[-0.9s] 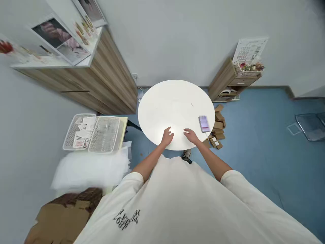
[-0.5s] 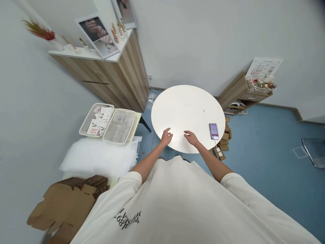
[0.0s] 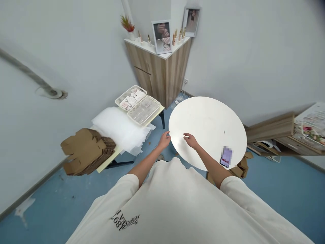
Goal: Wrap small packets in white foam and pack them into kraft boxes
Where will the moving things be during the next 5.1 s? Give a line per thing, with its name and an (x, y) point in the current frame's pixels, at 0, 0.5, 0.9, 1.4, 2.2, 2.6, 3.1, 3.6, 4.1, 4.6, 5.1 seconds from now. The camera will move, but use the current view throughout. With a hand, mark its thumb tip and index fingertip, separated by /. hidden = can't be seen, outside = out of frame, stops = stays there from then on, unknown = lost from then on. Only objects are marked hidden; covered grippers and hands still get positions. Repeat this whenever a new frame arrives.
small clear plastic hinged case: hidden hidden hidden (147, 105) (156, 104) (176, 117) (193, 136) (196, 141) stops
left hand: (171, 137)/(170, 132) (160, 131)/(161, 127) (147, 114)/(148, 108) (145, 106)/(145, 103) (152, 106)/(152, 100) (171, 119)/(175, 113) (189, 136)/(190, 133) (193, 143)/(194, 140) (195, 141)/(196, 137) (196, 136)/(196, 136) (196, 136)/(196, 135)
right hand: (185, 137)/(183, 134) (168, 131)/(167, 128) (156, 116)/(156, 114) (152, 111)/(152, 110) (159, 108)/(160, 106) (178, 116)/(181, 115) (198, 137)/(200, 137) (202, 145)/(201, 143) (201, 144)/(200, 141) (203, 140)/(199, 141) (201, 143)/(199, 142)

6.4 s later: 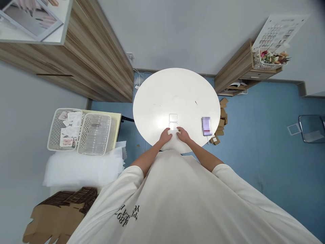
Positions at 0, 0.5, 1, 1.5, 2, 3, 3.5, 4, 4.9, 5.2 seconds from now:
small card of press-on nails: hidden hidden hidden hidden hidden (68, 130) (134, 123) (168, 126) (173, 126) (173, 126)
left hand: (171, 135)/(171, 129) (162, 138)/(161, 133) (132, 136)/(130, 132) (85, 142)/(84, 137) (71, 139)/(69, 135) (75, 131)/(76, 125) (132, 122)/(137, 117) (164, 128)/(165, 122) (171, 131)/(169, 126) (169, 130)/(168, 125)
right hand: (178, 133)/(177, 128) (179, 134)/(177, 130) (151, 132)/(147, 130) (108, 138)/(105, 137) (92, 137)/(89, 136) (93, 127)/(95, 126) (145, 122)/(146, 120) (172, 127)/(174, 127) (178, 129)/(176, 128) (180, 128)/(178, 127)

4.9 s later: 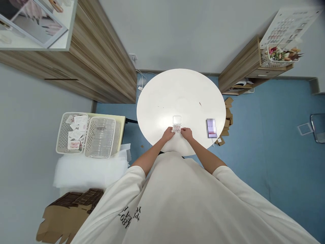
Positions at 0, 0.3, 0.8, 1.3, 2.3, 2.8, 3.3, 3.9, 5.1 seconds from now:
small clear plastic hinged case: (177, 125) (177, 125) (177, 125) (176, 124) (175, 127) (167, 125) (158, 122) stops
small card of press-on nails: (177, 129) (177, 128) (176, 127) (176, 127) (175, 127) (167, 125) (158, 122) stops
left hand: (175, 133)/(173, 128) (173, 132)/(172, 128) (172, 123)/(172, 119) (173, 123)/(172, 116) (171, 142)/(176, 135) (163, 140)/(167, 132) (154, 139)/(158, 130) (153, 143)/(155, 130) (135, 175)/(133, 165)
right hand: (182, 131)/(180, 130) (184, 130)/(182, 129) (183, 120)/(182, 117) (184, 116)/(181, 117) (180, 137)/(178, 130) (171, 138)/(169, 129) (161, 137)/(161, 126) (161, 142)/(163, 130) (150, 167)/(148, 159)

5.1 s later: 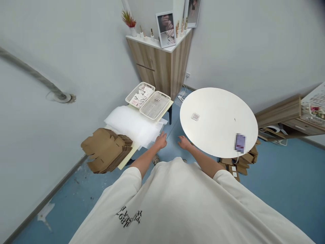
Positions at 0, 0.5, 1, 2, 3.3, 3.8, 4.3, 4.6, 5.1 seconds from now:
white foam sheet: (133, 126) (133, 126) (133, 126) (131, 124) (193, 127) (202, 125) (204, 127) stops
left hand: (165, 141)/(166, 133) (143, 137)/(142, 130) (140, 136)/(141, 130) (144, 139)/(146, 131) (194, 132)/(195, 127) (202, 132)/(203, 128) (200, 133)/(203, 129) (199, 134)/(202, 130) (194, 118)/(197, 116)
right hand: (178, 142)/(178, 136) (155, 142)/(156, 137) (151, 139)/(152, 135) (144, 127)/(145, 125) (212, 124)/(212, 120) (219, 127)/(222, 126) (212, 130)/(216, 130) (210, 132)/(209, 130) (208, 135)/(208, 132)

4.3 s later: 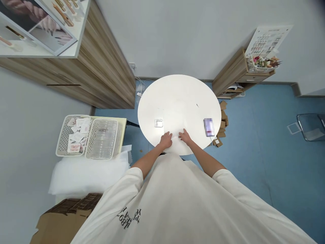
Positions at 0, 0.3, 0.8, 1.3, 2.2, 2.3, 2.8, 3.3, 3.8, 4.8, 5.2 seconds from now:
small clear plastic hinged case: (159, 123) (159, 123) (160, 123) (160, 123) (176, 125) (176, 124) (175, 124) (175, 124) (175, 124) (177, 124) hidden
small card of press-on nails: (159, 123) (159, 123) (160, 123) (160, 123) (176, 125) (176, 124) (175, 124) (175, 124) (175, 124) hidden hidden
left hand: (171, 141)/(172, 134) (170, 143)/(172, 135) (157, 128)/(160, 123) (157, 127)/(159, 121) (174, 128)/(177, 123) (174, 128)/(177, 122) (170, 134)/(171, 130) (167, 132)/(169, 132) (168, 122)/(171, 120) (172, 127)/(175, 123) (173, 134)/(174, 129)
right hand: (180, 133)/(184, 128) (179, 136)/(178, 132) (179, 139)/(178, 134) (180, 140)/(178, 134) (181, 138)/(178, 133) (181, 137)/(179, 133) (182, 136)/(180, 136) (179, 134)/(180, 132) (183, 125)/(182, 126) (182, 127)/(178, 124) (178, 133)/(175, 130)

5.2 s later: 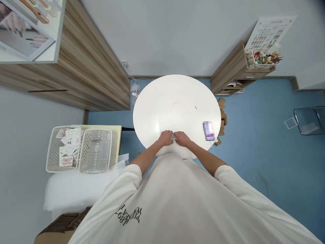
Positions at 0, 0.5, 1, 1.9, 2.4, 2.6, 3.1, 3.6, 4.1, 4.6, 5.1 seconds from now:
white foam sheet: (173, 123) (172, 122) (172, 121) (170, 123) (168, 122) (167, 123) (167, 124) (167, 125) (169, 123) stops
left hand: (172, 141)/(173, 136) (170, 129)/(169, 131) (170, 133)/(171, 124) (171, 139)/(175, 131) (170, 139)/(174, 130) (169, 140)/(173, 132) (166, 139)/(169, 132) (164, 130)/(159, 129) (170, 130)/(168, 127) (170, 131)/(172, 126) (170, 135)/(174, 126)
right hand: (177, 140)/(174, 137) (175, 129)/(173, 128) (173, 125)/(173, 124) (178, 129)/(183, 126) (177, 129)/(177, 129) (175, 130)/(174, 130) (175, 131)/(172, 127) (175, 131)/(172, 127) (175, 131)/(172, 127) (177, 131)/(173, 125) (178, 134)/(173, 130)

